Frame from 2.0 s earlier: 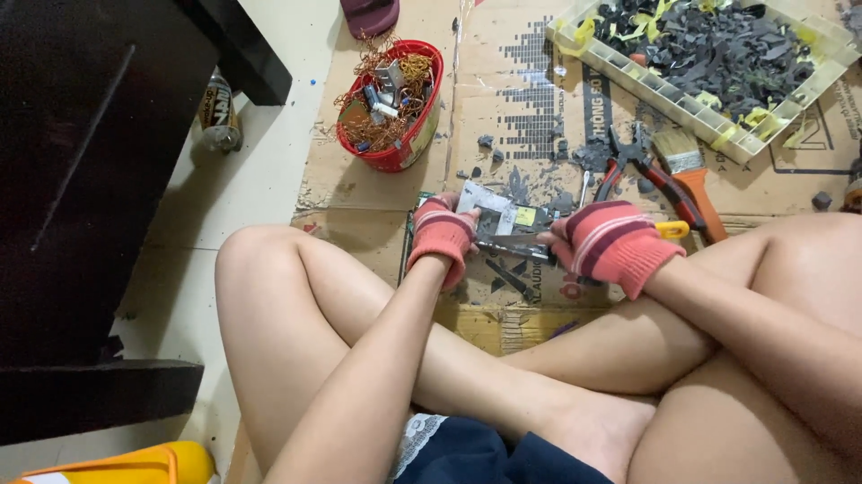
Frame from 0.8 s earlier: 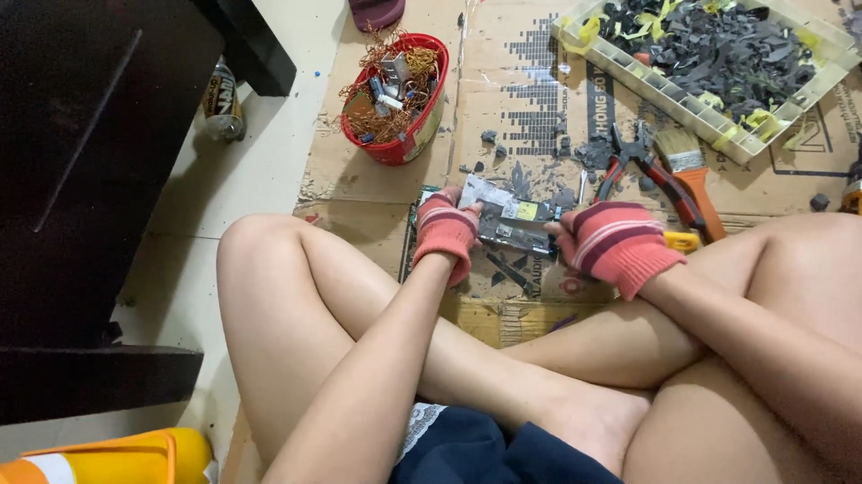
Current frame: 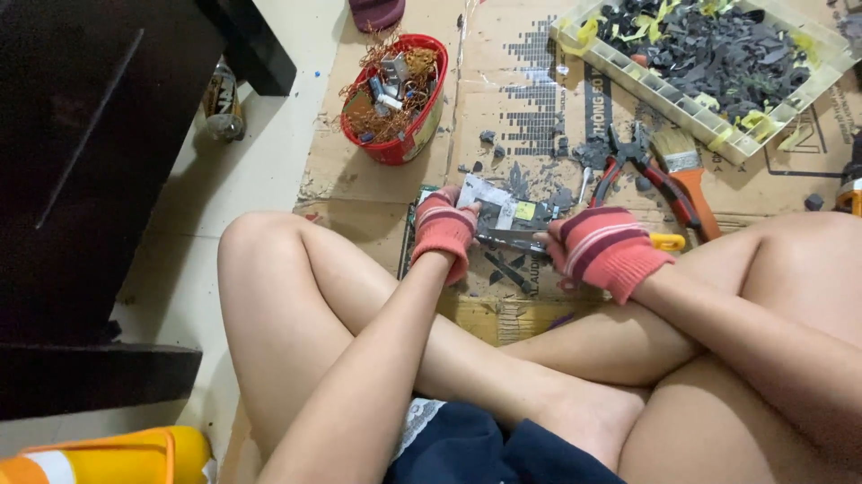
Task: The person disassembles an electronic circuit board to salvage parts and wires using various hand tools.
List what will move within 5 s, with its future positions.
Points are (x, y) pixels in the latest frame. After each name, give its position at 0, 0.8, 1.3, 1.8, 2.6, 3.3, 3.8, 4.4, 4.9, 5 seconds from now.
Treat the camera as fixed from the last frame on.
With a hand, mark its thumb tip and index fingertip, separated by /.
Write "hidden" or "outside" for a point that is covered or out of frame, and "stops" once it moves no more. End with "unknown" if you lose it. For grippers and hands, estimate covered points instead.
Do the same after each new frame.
yellow-handled knife: (579, 239) (583, 229) (592, 226) (593, 238) (603, 224) (591, 239) (597, 233) (604, 225) stops
U-shaped silver metal plate: (488, 196) (487, 197) (488, 194) (489, 197) (484, 195) (484, 201) (487, 197) (481, 183) (485, 177) (483, 170)
left hand: (488, 209)/(472, 199) (480, 208)/(464, 199) (481, 207)/(466, 198) (484, 207)/(469, 198) (484, 207)/(464, 196) (488, 210)/(466, 197) (482, 209)/(463, 196) (472, 194)/(453, 184) (464, 185)/(459, 182) (461, 181)/(457, 177)
right hand: (549, 235)/(556, 251) (554, 233)/(565, 245) (557, 232)/(569, 249) (558, 241)/(572, 252) (564, 232)/(575, 247) (561, 244)/(572, 253) (557, 234)/(572, 251) (620, 166)/(625, 162) (651, 168)/(667, 165) (661, 167)/(683, 166)

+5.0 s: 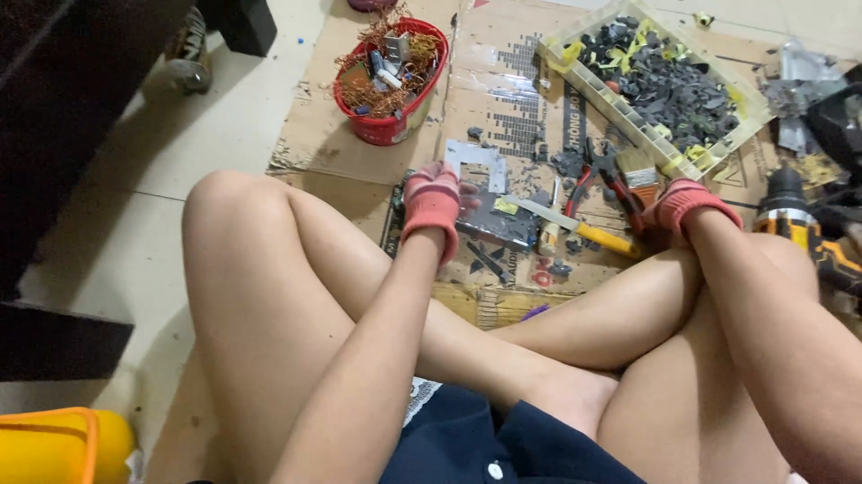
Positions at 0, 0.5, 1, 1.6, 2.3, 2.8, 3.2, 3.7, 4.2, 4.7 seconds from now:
yellow-handled knife: (572, 225) (572, 225) (572, 225) (572, 225) (572, 225) (572, 225) (572, 225) (572, 225) (578, 227) (594, 220)
U-shaped silver metal plate: (475, 160) (489, 159) (466, 143) (475, 138) (513, 181) (496, 199) (495, 203) (504, 243) (479, 206) (481, 214)
orange-handled paintbrush: (648, 196) (581, 154) (543, 152) (552, 199) (652, 168) stops
left hand: (454, 167)/(446, 164) (476, 172)/(472, 167) (463, 166)/(463, 160) (459, 151)/(451, 143) (494, 169)/(477, 177) (452, 146)/(476, 164) (483, 173)/(488, 198) (512, 247)/(506, 227) (478, 204)/(478, 211) (470, 217)/(452, 214)
right hand: (629, 182)/(643, 185) (585, 185)/(583, 178) (533, 160)/(554, 176) (579, 234)/(562, 205) (528, 198)/(531, 220) (529, 226)/(522, 216) (529, 215)/(521, 214) (531, 238)/(515, 234) (573, 250)/(590, 208) (575, 214)/(566, 210)

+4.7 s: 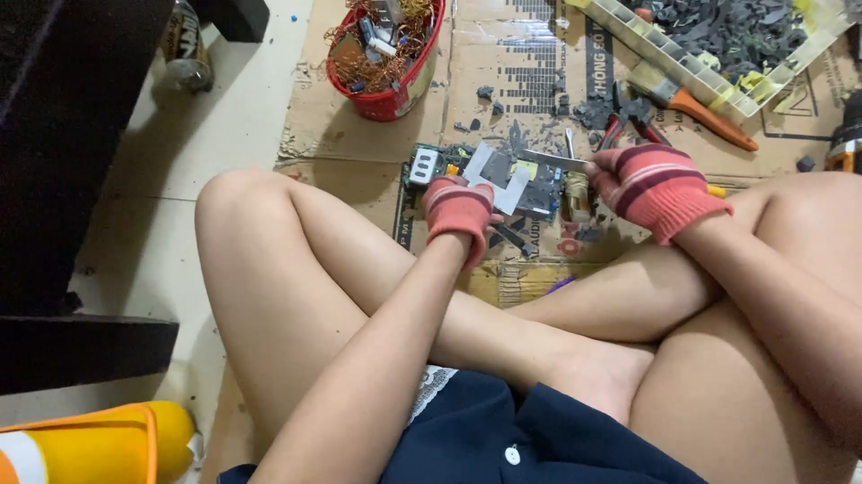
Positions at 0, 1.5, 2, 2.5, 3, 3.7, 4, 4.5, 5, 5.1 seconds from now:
yellow-handled knife: (620, 173) (605, 179) (617, 163) (603, 195) (603, 195) (603, 193) (600, 192) (601, 172) (567, 175) (562, 181)
U-shaped silver metal plate: (492, 181) (497, 198) (473, 188) stops
left hand: (480, 187)/(462, 184) (484, 184)/(481, 209) (475, 189)/(469, 198) (478, 193)/(483, 204) (477, 194)/(481, 204) stops
right hand: (594, 171)/(585, 166) (569, 170)/(572, 189) (584, 157)/(588, 175) (573, 191)/(578, 204) (574, 192)/(584, 202) (573, 194)/(583, 202) (572, 189)/(581, 200) (553, 171)/(566, 188) (530, 177)/(549, 189) (531, 181)/(549, 191)

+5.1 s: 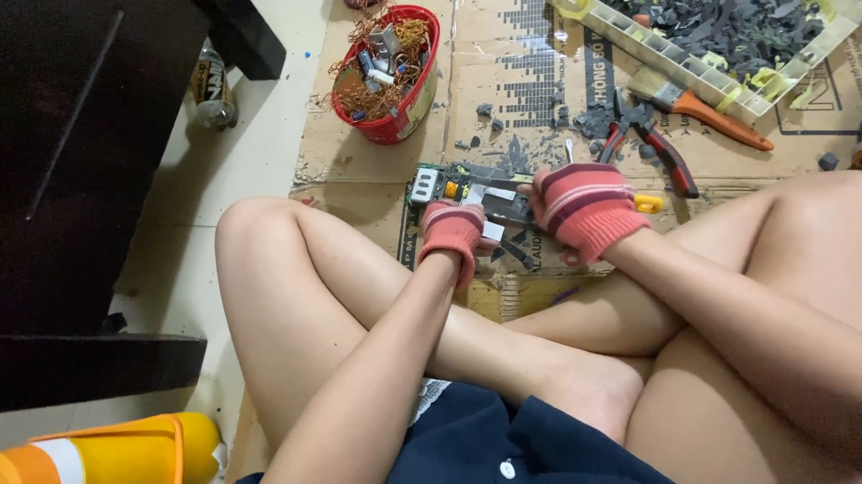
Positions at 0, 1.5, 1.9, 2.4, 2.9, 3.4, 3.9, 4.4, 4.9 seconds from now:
yellow-handled knife: (560, 191) (565, 197) (568, 196) (600, 179) (586, 190) stops
U-shaped silver metal plate: (481, 207) (483, 209) (483, 208) (483, 202) (485, 175) (469, 157) (486, 168) (483, 181) (496, 171)
orange-handled paintbrush: (695, 106) (695, 106) (695, 106) (695, 106) (686, 108) (689, 105) (563, 130) (542, 162) (581, 140)
left hand: (482, 201)/(484, 212) (486, 202)/(484, 211) (487, 203)/(484, 211) (490, 200)/(486, 209) (489, 193)/(464, 186) (482, 191)/(479, 171) (499, 184)/(496, 171) (511, 180)/(498, 172) (499, 185)/(498, 176)
right hand: (527, 193)/(548, 201) (529, 193)/(549, 207) (532, 195)/(551, 203) (564, 183)/(574, 195) (666, 134)/(675, 116) (689, 144)/(730, 106) (578, 130)/(576, 115) (583, 130)/(576, 116) (595, 155)/(579, 138)

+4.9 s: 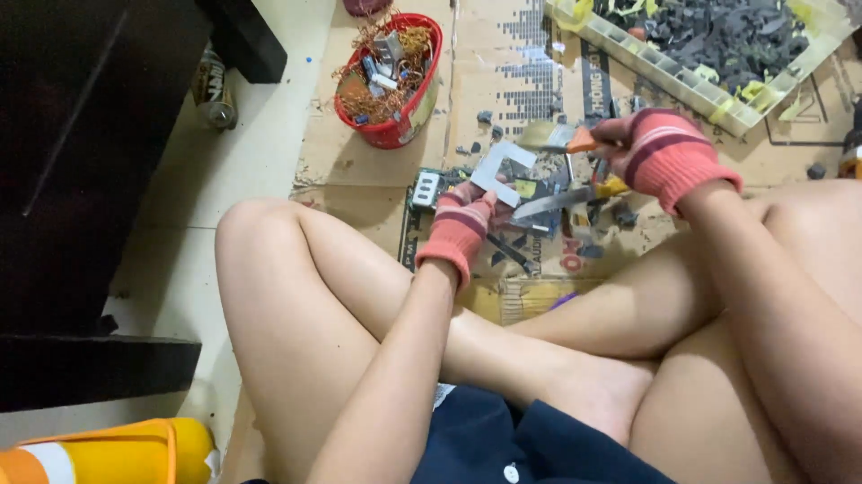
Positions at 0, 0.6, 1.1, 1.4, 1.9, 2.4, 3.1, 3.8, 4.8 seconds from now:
U-shaped silver metal plate: (497, 172) (490, 157) (493, 162) (498, 182) (504, 199) (498, 166) (430, 145) (413, 169) (402, 196)
orange-handled paintbrush: (585, 140) (548, 171) (581, 159) (565, 140) (575, 163) (628, 172) (611, 126) (652, 161) (542, 218)
left hand: (500, 186)/(499, 177) (492, 182)/(484, 165) (485, 176)/(488, 179) (490, 181)/(501, 190) (494, 190)/(494, 189) (513, 186)/(499, 184) (440, 168)/(427, 168) (414, 188)/(414, 184) (409, 207)/(406, 207)
right hand: (596, 156)/(580, 140) (583, 184)/(556, 158) (597, 154)/(586, 140) (588, 163)/(575, 134) (597, 167)/(573, 150) (614, 171)/(604, 171) (599, 124)/(591, 135) (631, 138)/(610, 137) (522, 216)/(540, 217)

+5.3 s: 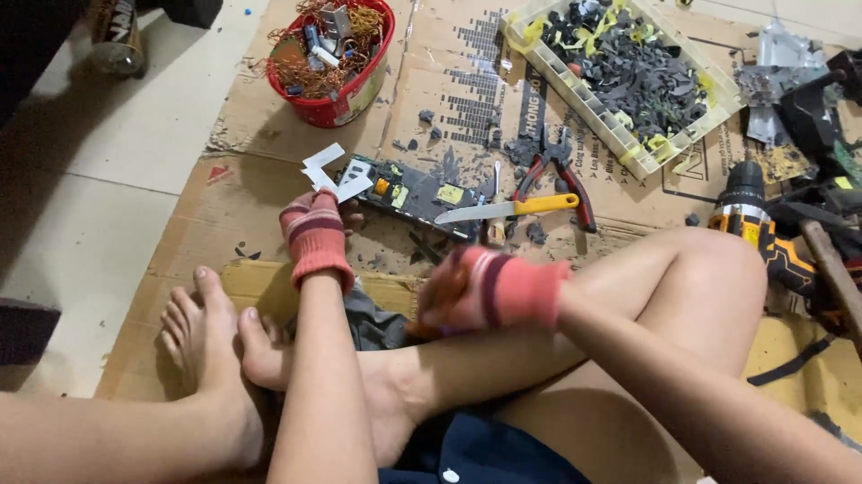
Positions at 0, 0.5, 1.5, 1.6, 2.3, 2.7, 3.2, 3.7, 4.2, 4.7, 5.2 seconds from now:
yellow-handled knife: (508, 210) (508, 210) (508, 210) (508, 210) (508, 210) (508, 210) (508, 210) (508, 210) (508, 210) (508, 210) (504, 192)
U-shaped silver metal plate: (330, 175) (330, 164) (312, 170) (301, 168) (293, 173) (325, 165) (334, 166) (354, 166) (368, 165) (376, 177) (378, 170)
orange-handled paintbrush: (442, 302) (444, 290) (469, 214) (463, 260) (545, 206) (510, 276) (518, 255) (574, 281) (622, 237) (590, 205) (620, 211)
left hand: (334, 187)/(338, 191) (335, 176)/(331, 184) (317, 187)/(333, 192) (309, 189)/(331, 194) (294, 193)/(328, 195) (329, 179)/(341, 183) (338, 183)/(350, 181) (362, 184)/(367, 185) (386, 176)/(397, 180) (370, 184)/(380, 187) (395, 188)/(377, 189)
right hand: (436, 236)/(443, 254) (424, 299)/(425, 292) (450, 216)/(444, 212) (457, 261)/(450, 262) (479, 291)/(471, 285) (508, 267)/(505, 250) (518, 260)/(513, 220) (565, 260)/(566, 242) (631, 226)/(615, 225) (574, 220)/(593, 171) (523, 214)/(519, 186)

